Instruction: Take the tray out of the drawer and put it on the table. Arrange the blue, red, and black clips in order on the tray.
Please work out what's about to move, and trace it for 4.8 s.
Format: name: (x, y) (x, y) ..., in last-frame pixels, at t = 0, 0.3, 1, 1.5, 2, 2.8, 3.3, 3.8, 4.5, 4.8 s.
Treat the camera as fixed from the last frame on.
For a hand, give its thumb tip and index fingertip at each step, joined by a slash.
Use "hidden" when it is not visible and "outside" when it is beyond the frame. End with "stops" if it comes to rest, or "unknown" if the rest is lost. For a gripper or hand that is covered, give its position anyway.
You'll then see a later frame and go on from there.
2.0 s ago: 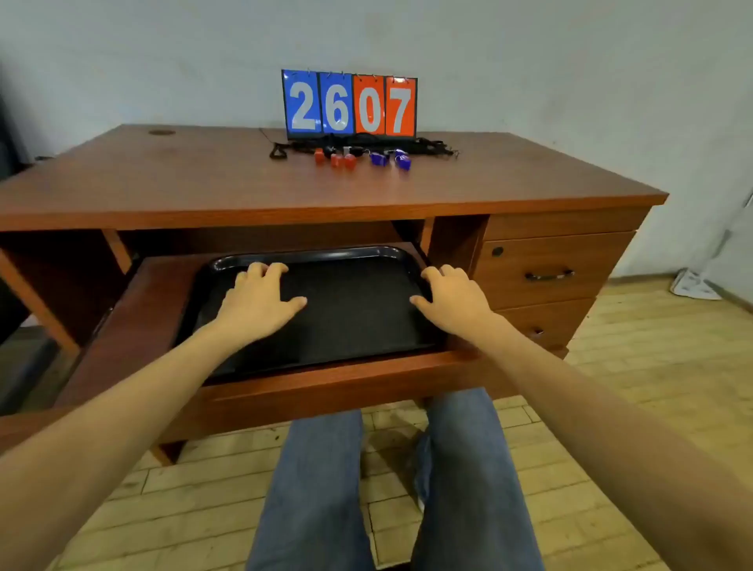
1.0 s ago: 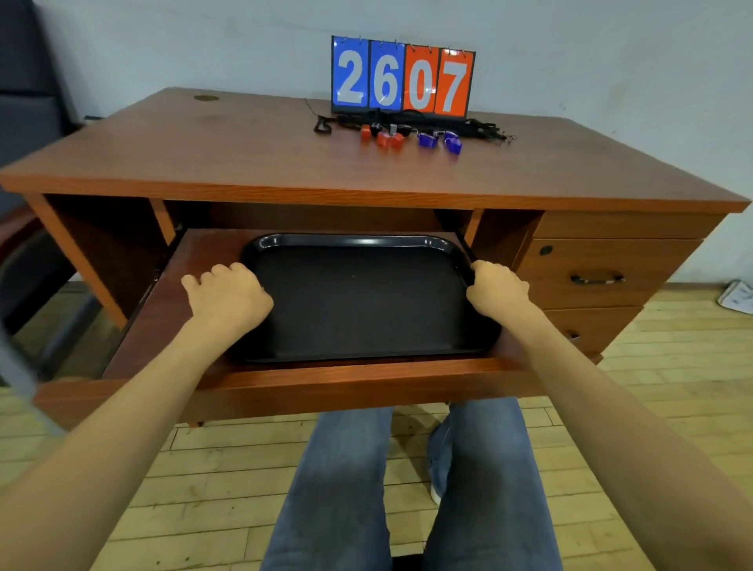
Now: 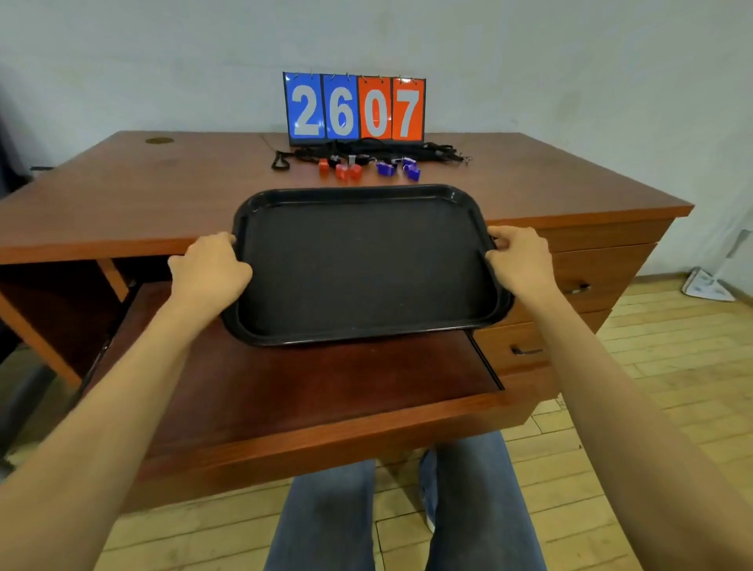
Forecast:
black plastic tray: (366, 263) (377, 219) (378, 188) (388, 189) (384, 190) stops
blue whistle-shaped clip: (385, 170) (385, 170) (385, 170) (385, 170) (385, 170) (385, 170) (383, 151) (344, 141) (305, 148) (308, 149)
blue whistle-shaped clip: (408, 164) (408, 164) (408, 164) (408, 164) (408, 164) (404, 158) (403, 151) (371, 127) (322, 148) (327, 150)
left hand: (232, 267)/(233, 239) (267, 211)/(265, 217) (282, 187)/(290, 189) (288, 191)/(296, 187) (293, 187)/(284, 183) (382, 160)/(383, 154) (381, 148)/(383, 138) (351, 145)/(348, 135) (313, 153)/(312, 142) (311, 153)/(307, 138)
right hand: (494, 250)/(485, 225) (492, 216)/(479, 219) (466, 188)/(462, 177) (480, 194)/(474, 188) (481, 191)/(479, 189) (401, 157)/(402, 150) (401, 154)/(402, 142) (375, 133)/(372, 109) (321, 146)/(320, 131) (324, 149)/(326, 143)

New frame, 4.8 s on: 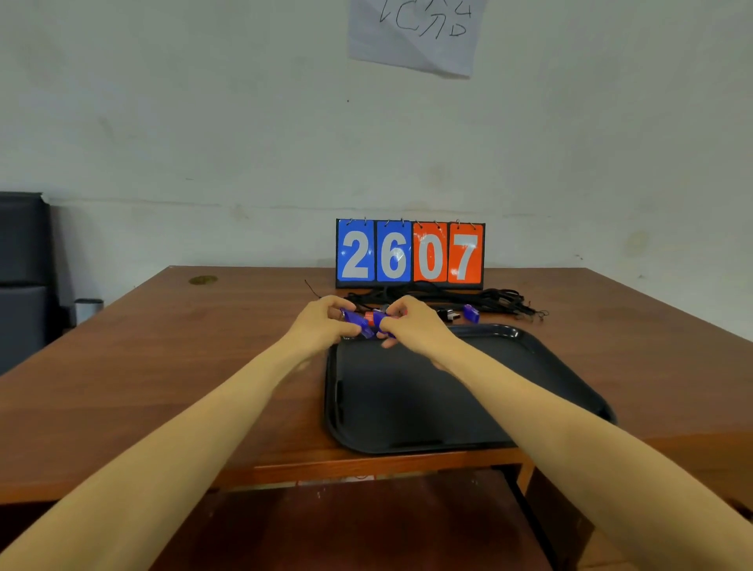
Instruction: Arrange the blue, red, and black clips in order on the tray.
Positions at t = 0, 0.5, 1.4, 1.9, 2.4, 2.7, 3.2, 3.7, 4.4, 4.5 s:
blue whistle-shaped clip: (358, 323) (356, 346) (346, 353) (343, 349) (344, 347) (343, 345) (344, 345) hidden hidden hidden
blue whistle-shaped clip: (380, 323) (383, 322) (384, 336) (377, 341) (375, 346) stops
left hand: (360, 328)/(357, 307) (356, 348)/(364, 327) (350, 351)/(356, 337) (356, 349)/(352, 327) (353, 347)/(350, 331) (355, 348)/(345, 324) (357, 347)/(349, 326) (420, 317)/(418, 305) (408, 317)/(400, 309) (412, 320)/(402, 307)
right hand: (377, 324)/(379, 314) (387, 323)/(385, 313) (379, 332)/(385, 330) (370, 335)/(385, 326) (365, 339)/(381, 339) (362, 346)/(367, 326) (365, 352)/(366, 325) (467, 312)/(472, 310) (466, 320)/(474, 313) (466, 318)/(477, 313)

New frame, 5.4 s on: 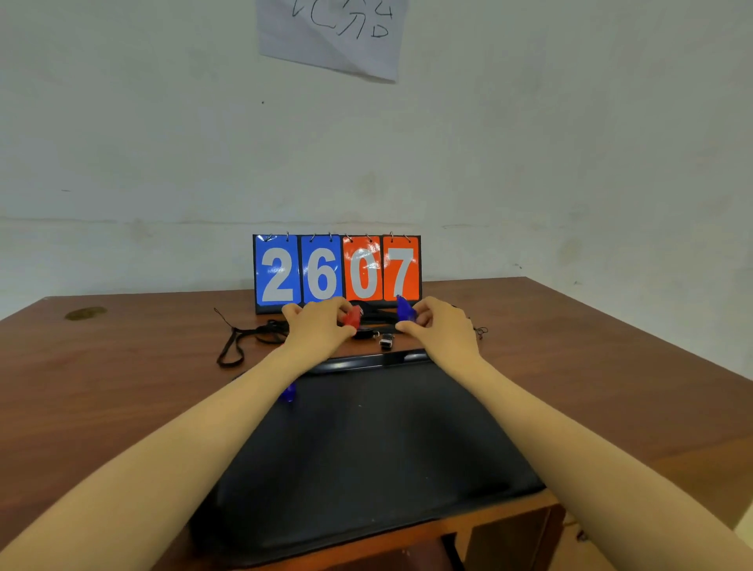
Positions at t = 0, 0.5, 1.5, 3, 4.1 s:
blue whistle-shaped clip: (405, 311) (325, 375) (315, 376) (309, 379) (308, 383)
red whistle-shaped clip: (353, 318) (269, 357) (255, 360) (254, 361) (348, 339)
left hand: (355, 321)/(349, 306) (276, 374)/(264, 341) (262, 371)/(249, 354) (264, 373)/(250, 354) (344, 329)/(344, 336)
right hand: (397, 322)/(411, 310) (309, 392)/(332, 376) (282, 391)/(298, 356) (295, 391)/(312, 368) (338, 349)/(342, 319)

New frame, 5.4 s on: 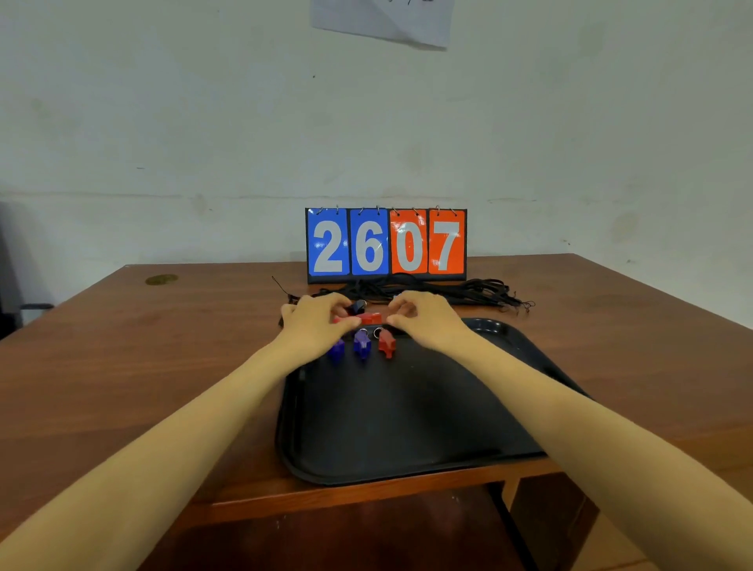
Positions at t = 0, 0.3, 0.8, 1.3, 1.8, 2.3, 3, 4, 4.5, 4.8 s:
red whistle-shaped clip: (372, 318) (372, 318) (371, 318) (376, 308) (395, 294) (423, 300) (409, 338) stops
red whistle-shaped clip: (341, 318) (341, 318) (344, 316) (337, 311) (330, 308) (365, 280) (377, 291) (412, 292) (419, 296) (420, 298)
left hand: (361, 314)/(351, 297) (345, 312)/(346, 299) (349, 319)/(346, 308) (346, 321)/(346, 305) (342, 311)/(334, 304) (380, 288)/(374, 259) (388, 300)/(377, 269) (425, 310)/(414, 276) (423, 288)/(429, 292) (419, 293)/(434, 298)
right hand: (385, 319)/(386, 306) (382, 316)/(367, 305) (383, 317)/(375, 308) (387, 308)/(379, 302) (403, 296)/(401, 283) (416, 315)/(428, 300) (397, 341)/(415, 341) (415, 290)/(414, 291) (418, 310)/(419, 280) (422, 310)/(422, 288)

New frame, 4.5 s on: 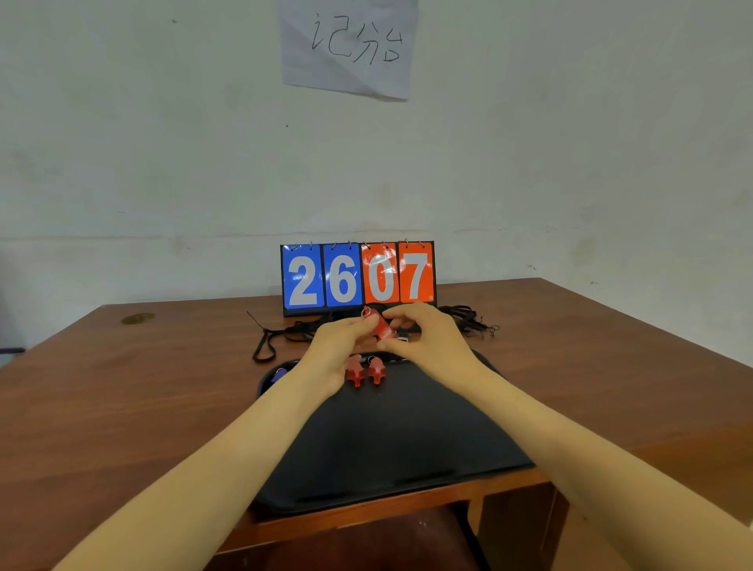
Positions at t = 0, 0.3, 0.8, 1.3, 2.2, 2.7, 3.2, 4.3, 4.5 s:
red whistle-shaped clip: (380, 327) (382, 329) (404, 344) (400, 365) stops
black whistle-shaped clip: (330, 340) (330, 340) (330, 340) (330, 340) (330, 340) (333, 337) (331, 340) (365, 311) (389, 325)
black whistle-shaped clip: (375, 330) (375, 330) (375, 330) (375, 330) (375, 330) (374, 332) (380, 319) (406, 316) (426, 312)
left hand: (382, 320)/(389, 323) (380, 324)/(393, 329) (377, 342)/(374, 326) (385, 371)/(386, 352) (342, 328)/(337, 317) (345, 341)/(336, 337) (342, 353)/(331, 333) (379, 313)/(372, 305) (402, 326)/(395, 321)
right hand: (378, 341)/(380, 312) (382, 341)/(384, 320) (398, 356)/(407, 345) (393, 376)/(404, 369) (389, 316)/(391, 312) (382, 331)/(377, 321) (384, 321)/(382, 307) (407, 320)/(407, 308) (425, 318)/(427, 304)

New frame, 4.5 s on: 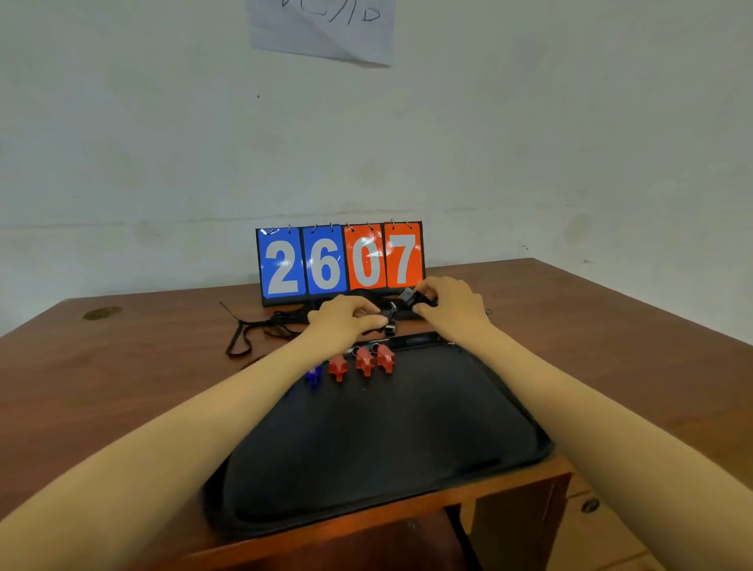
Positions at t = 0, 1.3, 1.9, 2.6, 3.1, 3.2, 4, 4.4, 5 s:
black whistle-shaped clip: (372, 313) (412, 358) (408, 354) stops
black whistle-shaped clip: (413, 298) (435, 320) (432, 337) (425, 319) (435, 341) (430, 344) (429, 351) stops
black whistle-shaped clip: (389, 328) (389, 328) (389, 328) (389, 328) (389, 328) (389, 328) (389, 328) (388, 327) (405, 303)
left hand: (386, 314)/(379, 309) (426, 361)/(420, 338) (428, 359)/(408, 335) (428, 318)/(429, 315) (415, 338)/(404, 324) (420, 352)/(407, 326) (415, 327)/(402, 310) (378, 322)/(379, 332) (396, 312)/(403, 292)
right hand: (412, 304)/(414, 289) (433, 329)/(433, 313) (439, 341)/(428, 323) (422, 336)/(429, 308) (433, 350)/(439, 339) (431, 351)/(435, 340) (427, 333)/(423, 313) (387, 328)/(398, 329) (401, 304)/(407, 291)

